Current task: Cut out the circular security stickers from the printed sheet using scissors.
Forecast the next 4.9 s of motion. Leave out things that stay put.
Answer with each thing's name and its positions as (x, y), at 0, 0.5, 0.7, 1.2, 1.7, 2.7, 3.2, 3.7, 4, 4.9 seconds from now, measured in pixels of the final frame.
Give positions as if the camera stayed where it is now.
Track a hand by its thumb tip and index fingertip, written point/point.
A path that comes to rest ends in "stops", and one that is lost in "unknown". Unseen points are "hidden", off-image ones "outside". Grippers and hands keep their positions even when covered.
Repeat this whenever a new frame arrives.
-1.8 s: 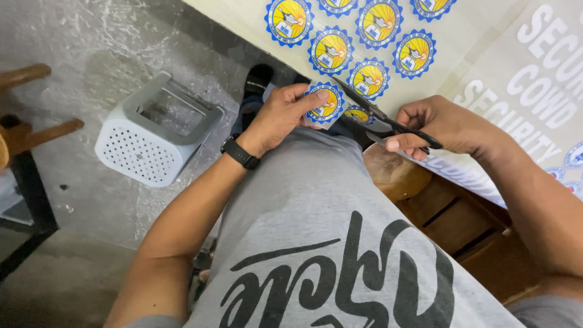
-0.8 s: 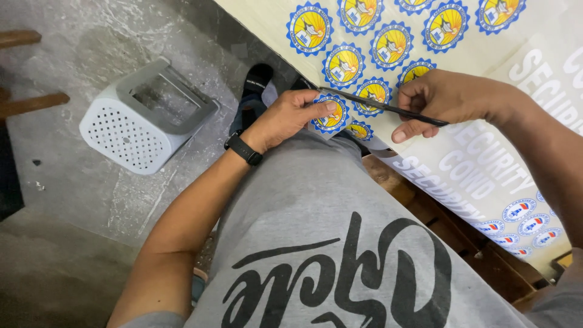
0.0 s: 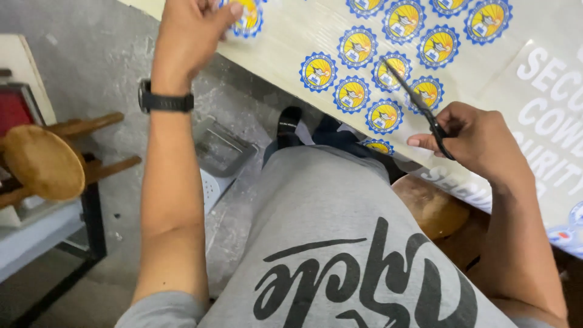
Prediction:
black scissors: (422, 107) (445, 138) (421, 159) (415, 199) (415, 167) (401, 160) (421, 171) (418, 148) (422, 142) (408, 115)
clear sheet of round blue-yellow stickers: (401, 46) (401, 46) (401, 46) (379, 57) (418, 111) (449, 73) (427, 7) (440, 3) outside outside
round blue-yellow sticker: (377, 147) (377, 147) (377, 147) (384, 120) (391, 126) (402, 144) (368, 129) (368, 131) (376, 107) (374, 26)
round blue-yellow sticker: (318, 72) (318, 72) (318, 72) (318, 72) (318, 72) (318, 72) (318, 72) (338, 36) outside outside
round blue-yellow sticker: (351, 94) (351, 94) (351, 94) (351, 94) (351, 94) (351, 94) (351, 94) (364, 69) (385, 37) outside
left hand: (238, 17)/(228, 11) (314, 136)/(307, 126) (358, 148)/(355, 121) (372, 147)/(374, 137) (366, 145)/(358, 128) (371, 159)/(373, 116) (372, 113)/(356, 106) (374, 116)/(359, 95) (376, 93)/(366, 69) (380, 34)/(367, 4)
right hand: (411, 142)/(441, 139) (409, 155)/(427, 169) (388, 167)/(402, 179) (397, 224)/(417, 224) (418, 197)/(437, 188) (410, 192)/(420, 179) (416, 202)/(430, 191) (414, 179)/(422, 173) (416, 168)/(425, 165) (405, 135)/(411, 139)

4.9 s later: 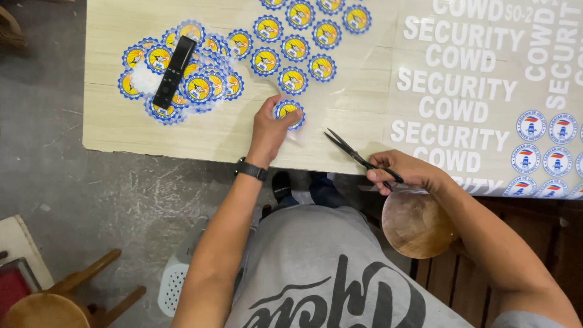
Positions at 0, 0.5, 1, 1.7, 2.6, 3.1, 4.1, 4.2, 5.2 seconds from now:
black scissors: (360, 159) (357, 121) (358, 137) (351, 137) (342, 130) (347, 124) (326, 141) (325, 140) (336, 122)
clear sheet of round blue-yellow stickers: (299, 27) (318, 29) (329, 42) (340, 45) (334, 58) (339, 46) stops
round blue-yellow sticker: (289, 115) (298, 106) (304, 119) (308, 131) (308, 141) (270, 145) (287, 124) (290, 128) (241, 123)
round blue-yellow sticker: (239, 44) (286, 53) stops
round blue-yellow sticker: (265, 62) (294, 86) stops
left hand: (304, 113)/(286, 97) (315, 105)/(298, 87) (323, 118)/(298, 100) (310, 121)/(293, 109) (310, 135)/(296, 111) (271, 141)/(261, 133) (285, 119)/(275, 112) (288, 123)/(278, 116) (251, 119)/(237, 97)
right hand: (365, 177)/(373, 178) (364, 140)/(373, 142) (367, 159)/(375, 156) (365, 162)/(372, 157) (361, 153)/(369, 142) (349, 156)/(354, 149) (329, 181)/(340, 165) (327, 180)/(337, 162) (331, 160)/(348, 149)

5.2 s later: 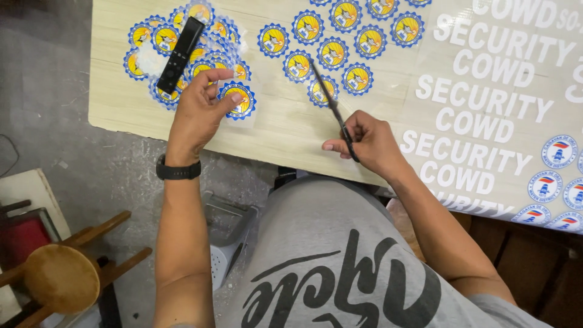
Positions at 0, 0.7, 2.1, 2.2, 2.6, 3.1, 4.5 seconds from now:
black scissors: (335, 109) (318, 104) (388, 94) (369, 128) (338, 135) (337, 132) (342, 136)
clear sheet of round blue-yellow stickers: (344, 32) (344, 32) (352, 52) (355, 49) (370, 57) (366, 59) (363, 66)
round blue-yellow sticker: (237, 100) (233, 111) (214, 75) stops
round blue-yellow sticker: (273, 40) (273, 40) (296, 85) (302, 83) (321, 93) (319, 97) (316, 103)
left hand: (247, 98)/(236, 72) (242, 108)/(237, 87) (307, 78)/(282, 70) (314, 79)/(298, 77) (331, 88)/(316, 89) (329, 87)/(319, 90) (320, 90)/(315, 96)
right hand: (325, 148)/(345, 138) (313, 138)/(324, 126) (368, 126)/(380, 121) (364, 142)/(363, 156) (329, 150)/(331, 165) (327, 146)/(331, 162) (335, 152)/(345, 162)

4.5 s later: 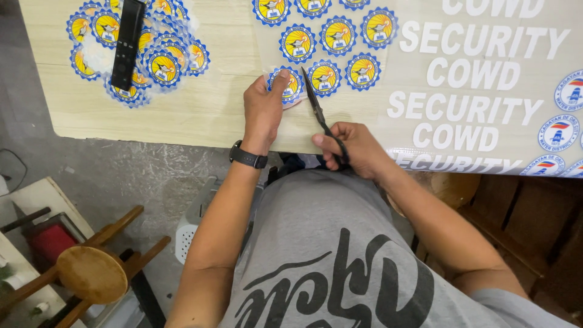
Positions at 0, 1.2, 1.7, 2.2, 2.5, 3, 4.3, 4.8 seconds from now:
black scissors: (321, 117) (324, 105) (321, 93) (303, 90) (300, 93) (300, 96) (347, 162) (328, 151)
clear sheet of round blue-yellow stickers: (330, 35) (315, 37) (308, 39) (297, 43) (298, 45) (299, 46) (310, 51) (307, 46)
round blue-yellow sticker: (285, 86) (272, 101) (270, 108) (262, 119) (264, 123) (260, 126) (193, 87) (193, 87)
round blue-yellow sticker: (323, 78) (323, 78) (323, 78) (323, 78) (323, 78) (323, 78) (298, 109) (299, 107)
left hand: (288, 69)/(286, 75) (279, 85)/(281, 89) (276, 93)/(279, 98) (268, 105)/(275, 103) (268, 107)/(276, 108) (264, 113)/(255, 111) (300, 93)/(291, 89) (302, 96)/(285, 94)
right hand: (314, 136)/(327, 144) (330, 129)/(344, 126) (338, 114)/(347, 107) (330, 101)/(339, 96) (326, 104)/(335, 99) (324, 114)/(335, 95) (338, 181)/(344, 188) (318, 171)/(328, 180)

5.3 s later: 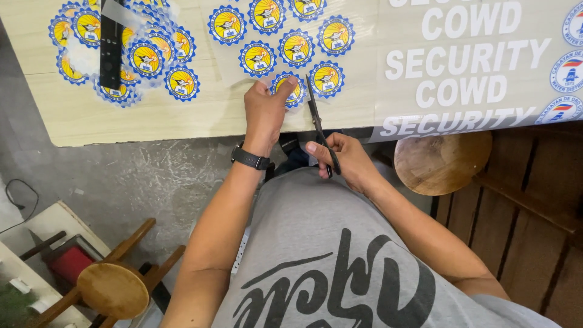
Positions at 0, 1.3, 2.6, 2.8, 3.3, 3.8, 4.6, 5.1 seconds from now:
black scissors: (317, 122) (319, 121) (329, 107) (326, 107) (323, 99) (329, 89) (323, 87) (325, 92)
clear sheet of round blue-yellow stickers: (284, 35) (287, 36) (290, 33) (284, 31) (284, 30) (287, 26) (305, 28) (309, 37)
round blue-yellow sticker: (288, 90) (288, 94) (280, 102) (273, 105) (268, 109) (261, 111) (270, 124) (264, 145)
left hand: (290, 82)/(277, 86) (293, 83)/(281, 83) (288, 91)/(280, 85) (283, 92)/(275, 85) (282, 98)/(270, 89) (277, 103)/(250, 91) (288, 116)/(264, 90) (285, 128)/(262, 90)
right hand: (308, 144)/(320, 155) (312, 144)/(327, 152) (333, 133)/(350, 132) (335, 134)/(351, 130) (342, 127)/(354, 117) (353, 109)/(361, 94) (350, 105)/(354, 87) (358, 111)/(361, 86)

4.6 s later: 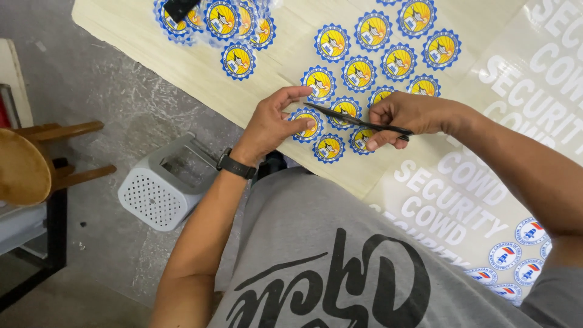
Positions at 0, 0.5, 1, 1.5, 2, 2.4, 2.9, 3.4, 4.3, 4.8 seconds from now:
black scissors: (356, 122) (354, 127) (373, 119) (395, 101) (382, 105) (387, 189) (367, 180) (369, 178) (389, 177) (388, 175)
clear sheet of round blue-yellow stickers: (375, 66) (374, 75) (380, 75) (380, 75) (363, 74) (349, 56) (364, 69) (366, 71) (361, 77) (366, 82)
round blue-yellow sticker: (305, 125) (290, 140) (236, 36) (265, 54) stops
left hand: (314, 124)/(309, 88) (306, 132)/(309, 87) (256, 38)/outside (350, 138)/(338, 107) (349, 127)/(325, 128) (354, 118)/(341, 113) (370, 131)/(351, 115) (365, 131)/(352, 117) (360, 140)/(348, 124) (361, 141)/(352, 123)
right hand: (367, 151)/(378, 140) (369, 160)/(384, 143) (355, 145)/(389, 151) (368, 129)/(405, 127) (358, 132)/(395, 128) (368, 211)/(376, 216) (349, 194)/(351, 204) (349, 193)/(352, 204) (380, 203)/(390, 207) (382, 205)/(395, 206)

